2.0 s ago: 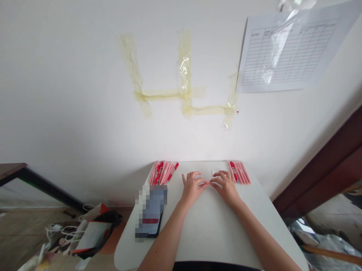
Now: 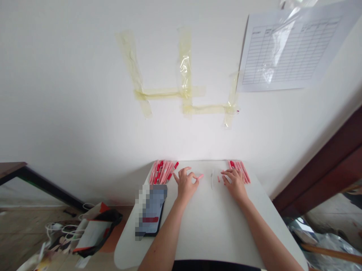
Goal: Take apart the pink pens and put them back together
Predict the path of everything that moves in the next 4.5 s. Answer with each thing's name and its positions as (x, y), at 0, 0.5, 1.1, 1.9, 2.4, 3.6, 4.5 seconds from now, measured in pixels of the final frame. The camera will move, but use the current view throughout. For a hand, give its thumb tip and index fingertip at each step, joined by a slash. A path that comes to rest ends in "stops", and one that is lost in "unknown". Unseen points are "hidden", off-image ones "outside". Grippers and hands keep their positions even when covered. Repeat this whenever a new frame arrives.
left hand: (197, 179)/(196, 180) (200, 183)/(198, 184) (194, 180)/(196, 174) (201, 176)/(201, 172) (212, 176)/(210, 175) (201, 177)/(202, 178) (200, 179)/(201, 181)
right hand: (224, 176)/(222, 173) (224, 176)/(222, 174) (231, 174)/(228, 172) (229, 174)/(225, 172) (225, 172)/(223, 172) (222, 182)/(219, 184) (220, 180)/(218, 183)

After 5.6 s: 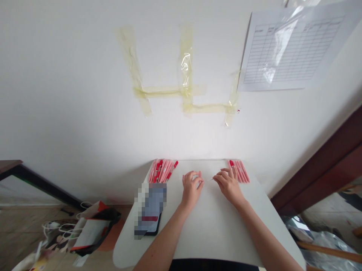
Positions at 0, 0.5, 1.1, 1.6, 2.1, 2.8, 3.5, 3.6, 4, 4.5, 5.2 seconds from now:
pink pen front barrel: (200, 175) (200, 175) (200, 175) (200, 175) (200, 175) (202, 177) (203, 177) (204, 177) (207, 181) (207, 180) (205, 178)
left hand: (202, 182)/(203, 182) (201, 182)/(203, 182) (203, 184)/(205, 183) (203, 182)/(204, 182) (201, 182)/(199, 175) (198, 181)/(199, 179) (198, 180)/(200, 178) (199, 180)/(201, 178) (203, 182)/(204, 181) (201, 181)/(203, 179) (199, 180)/(201, 178)

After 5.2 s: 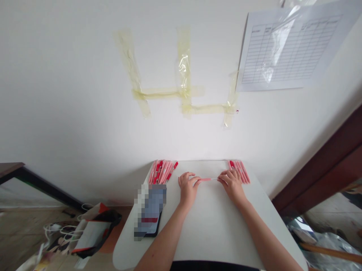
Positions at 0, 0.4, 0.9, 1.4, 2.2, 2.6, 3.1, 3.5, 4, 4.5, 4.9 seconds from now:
pink pen front barrel: (205, 179) (204, 179) (195, 175) (196, 177) (199, 179) stops
thin white ink refill: (214, 178) (214, 178) (200, 170) (199, 171) (202, 173) stops
small pink pen plunger: hidden hidden (222, 180) (222, 180) (222, 180) (222, 180) (222, 180) (221, 180) (219, 181) (214, 181) (212, 181)
left hand: (199, 181)/(201, 179) (198, 181)/(200, 180) (192, 180)/(193, 179) (192, 182)/(192, 181) (196, 183)/(195, 181) (197, 183)/(197, 181) (203, 185)/(202, 179) (213, 186)/(214, 182) (220, 183)/(219, 182) (212, 183)/(212, 182) (210, 183)/(210, 183)
right hand: (219, 179)/(218, 178) (218, 179)/(217, 178) (226, 176)/(223, 172) (228, 176)/(225, 173) (227, 179)/(224, 175) (224, 180)/(223, 176) (224, 180)/(222, 177) (223, 180)/(221, 178) (226, 180)/(223, 179) (225, 179)/(224, 180) (221, 181)/(220, 180)

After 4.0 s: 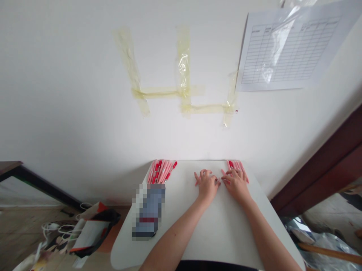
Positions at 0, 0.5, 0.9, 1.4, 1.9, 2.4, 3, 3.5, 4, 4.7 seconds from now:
pink pen rear barrel with red trim: (223, 173) (223, 173) (223, 173) (223, 173) (223, 173) (223, 173) (223, 173) (223, 173) (221, 179) (216, 181)
small pink pen plunger: (218, 181) (213, 181) (211, 180) (211, 182) (212, 182) (211, 180) (211, 182) (208, 181) (207, 179) (205, 178)
left hand: (219, 182)/(218, 182) (211, 182)/(211, 182) (209, 183)/(209, 182) (209, 184)/(209, 183) (210, 184)/(211, 184) (208, 182)/(210, 182) (210, 184)/(211, 183) (208, 183)/(209, 182) (207, 181)/(208, 180) (205, 179)/(206, 178)
right hand: (225, 180)/(222, 179) (224, 179)/(223, 180) (220, 181)/(219, 180) (219, 181)/(218, 181) (216, 182)/(215, 181) (222, 178)/(219, 174) (216, 182)/(215, 181) (227, 175)/(225, 174) (229, 178)/(221, 175) (222, 179)/(219, 176)

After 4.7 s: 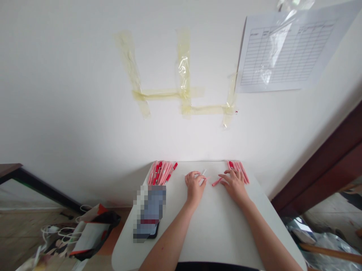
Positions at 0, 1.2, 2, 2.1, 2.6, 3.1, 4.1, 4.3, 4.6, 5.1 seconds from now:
pink pen rear barrel with red trim: (217, 182) (212, 180) (212, 179) (213, 178) (217, 175) (217, 175) (217, 175) (217, 175) (214, 177) (214, 177)
left hand: (205, 180)/(206, 179) (205, 181)/(208, 179) (207, 181)/(208, 177) (205, 180)/(207, 177) (200, 180)/(199, 177) (197, 179)/(199, 177) (197, 177)/(200, 175) (197, 177)/(200, 175) (199, 178)/(202, 176) (201, 179)/(204, 177)

